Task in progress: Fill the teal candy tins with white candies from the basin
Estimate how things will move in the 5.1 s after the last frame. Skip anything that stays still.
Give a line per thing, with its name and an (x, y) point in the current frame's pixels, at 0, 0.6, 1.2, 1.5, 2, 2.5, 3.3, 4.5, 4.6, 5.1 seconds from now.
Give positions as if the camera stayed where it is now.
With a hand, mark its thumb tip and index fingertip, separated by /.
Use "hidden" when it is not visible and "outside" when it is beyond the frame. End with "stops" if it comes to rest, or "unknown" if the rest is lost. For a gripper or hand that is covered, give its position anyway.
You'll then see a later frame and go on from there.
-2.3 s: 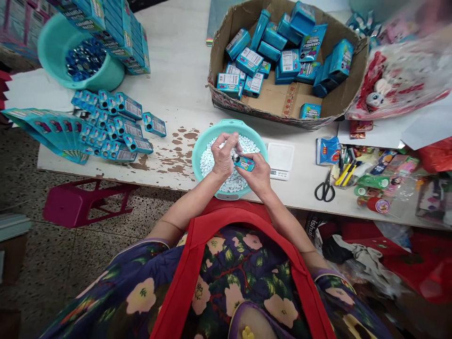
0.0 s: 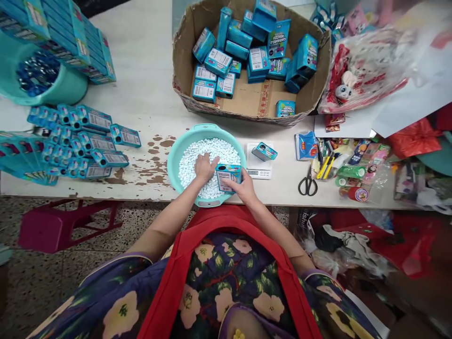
teal candy tin: (229, 176) (221, 173) (217, 171) (217, 169) (219, 169) (220, 182) (221, 174) (222, 171) (223, 169) (227, 168)
left hand: (223, 162)/(215, 159) (210, 151)/(211, 155) (208, 146)/(206, 154) (206, 144)/(210, 156) (210, 142)/(214, 149) (228, 149)/(226, 149) (207, 151)/(207, 155) (214, 145)/(214, 152) (214, 145)/(214, 152) (205, 138)/(208, 144)
right hand: (232, 185)/(238, 176) (226, 181)/(229, 172) (217, 180)/(221, 170) (218, 179)/(223, 169) (220, 177)/(225, 168) (224, 191)/(229, 180) (222, 182)/(226, 174) (221, 179)/(226, 170) (221, 179)/(226, 170) (227, 179)/(234, 168)

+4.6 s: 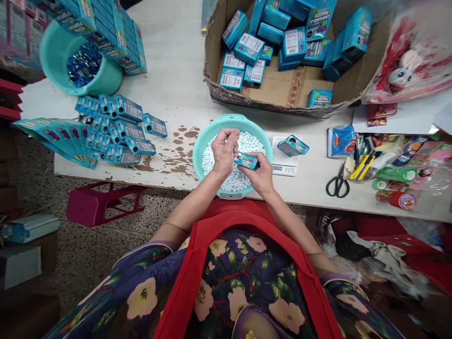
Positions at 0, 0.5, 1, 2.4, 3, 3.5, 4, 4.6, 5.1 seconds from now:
teal candy tin: (246, 161) (250, 160) (257, 170) (165, 128) stops
teal candy tin: (254, 73) (254, 73) (254, 73) hidden (300, 62) (265, 171) (251, 163) (258, 161) (256, 163)
left hand: (248, 133)/(245, 141) (238, 125)/(239, 133) (250, 137)/(247, 148) (232, 160)/(227, 156) (240, 147)/(241, 152) (242, 141)/(242, 148) (256, 140)/(252, 144) (261, 131)/(258, 148) (264, 132)/(261, 143)
right hand: (248, 170)/(253, 161) (253, 170)/(261, 160) (272, 181)/(278, 167) unknown

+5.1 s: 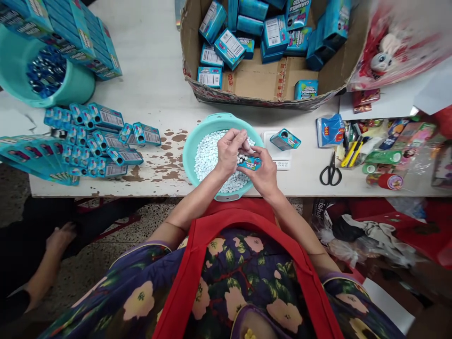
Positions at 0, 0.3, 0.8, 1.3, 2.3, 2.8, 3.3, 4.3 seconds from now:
teal candy tin: (249, 162) (251, 159) (256, 164) (246, 165) (248, 160) (248, 161) (247, 164) (299, 171)
left hand: (253, 129)/(252, 141) (251, 131)/(253, 140) (254, 151)/(249, 155) (240, 137)/(240, 146) (246, 132)/(246, 148) (224, 120)/(235, 143) (240, 148)/(237, 153) (287, 140)/(294, 137)
right hand: (249, 167)/(259, 151) (249, 166)/(260, 150) (254, 171)/(268, 154) (246, 172)/(252, 156) (247, 165)/(254, 152) (247, 166)/(255, 151) (249, 174)/(259, 159) (306, 176)/(316, 169)

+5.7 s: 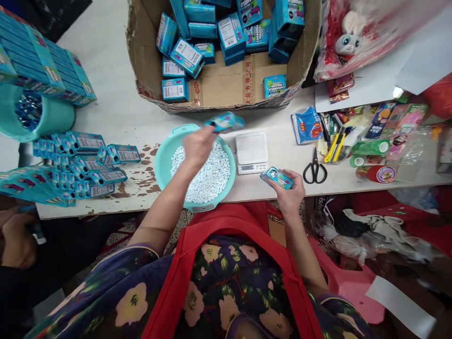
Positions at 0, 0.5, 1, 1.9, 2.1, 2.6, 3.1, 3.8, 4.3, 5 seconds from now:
teal candy tin: (226, 123) (139, 157) stops
teal candy tin: (278, 178) (254, 167) (254, 148) stops
left hand: (222, 138)/(220, 142) (144, 168)/(141, 170) (212, 161)/(211, 165) (252, 149)/(255, 151) (254, 148)/(259, 148) (225, 159)/(226, 157) (217, 171)/(216, 168) (218, 171)/(215, 167) (235, 155)/(239, 156) (223, 155)/(224, 154)
right hand: (278, 182)/(293, 175) (252, 172)/(266, 160) (274, 159)/(287, 148) (291, 179)/(297, 175) (292, 178)/(297, 175) (292, 178)/(298, 174) (286, 176)/(292, 173) (279, 165)/(285, 161) (281, 166)/(287, 161) (289, 169)/(294, 166)

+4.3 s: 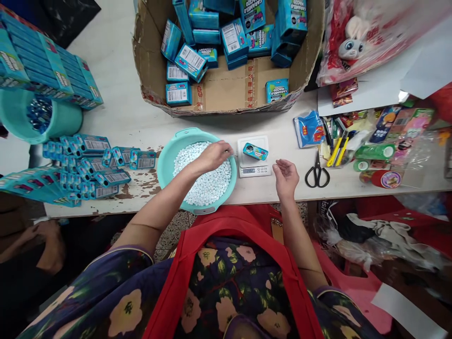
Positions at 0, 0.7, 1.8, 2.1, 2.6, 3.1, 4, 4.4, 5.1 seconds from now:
teal candy tin: (255, 152) (255, 152) (255, 152) (255, 152) (163, 139) (141, 143) (145, 142) stops
teal candy tin: (277, 90) (277, 90) (277, 90) (277, 90) (277, 90) (274, 95) (244, 160) (251, 160) (280, 186)
left hand: (237, 159)/(241, 160) (225, 159)/(226, 157) (255, 153)/(254, 151) (236, 161)/(238, 154) (178, 146)/(158, 135) (149, 146)/(144, 148) (224, 159)/(220, 154) (213, 174)/(204, 163) (216, 161)/(214, 162)
right hand: (283, 170)/(289, 165) (291, 173)/(295, 170) (279, 167)/(285, 163) (266, 169)/(278, 153) (256, 113)/(271, 86) (266, 76)/(278, 75) (249, 174)/(248, 159) (261, 161)/(261, 158) (285, 196)/(297, 186)

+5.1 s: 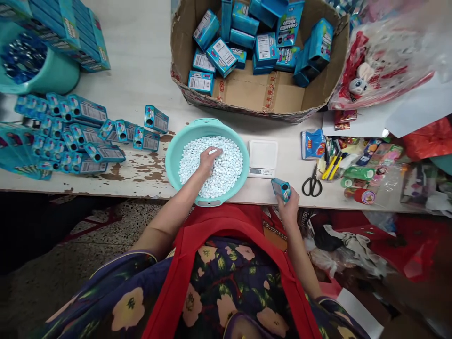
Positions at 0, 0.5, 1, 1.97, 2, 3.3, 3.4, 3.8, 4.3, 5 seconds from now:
teal candy tin: (281, 189) (245, 167) (228, 171) (230, 171) (229, 170) (224, 173) (224, 172) (228, 171) (226, 170) (224, 173)
left hand: (230, 154)/(226, 155) (215, 146)/(217, 151) (211, 144)/(212, 150) (220, 141)/(222, 149) (220, 141)/(222, 149) (207, 147)/(209, 151) (209, 147)/(209, 150) (218, 144)/(216, 147) (220, 145)/(219, 150) (215, 142)/(214, 151)
right hand: (287, 199)/(297, 191) (253, 176)/(262, 164) (231, 178)/(234, 168) stops

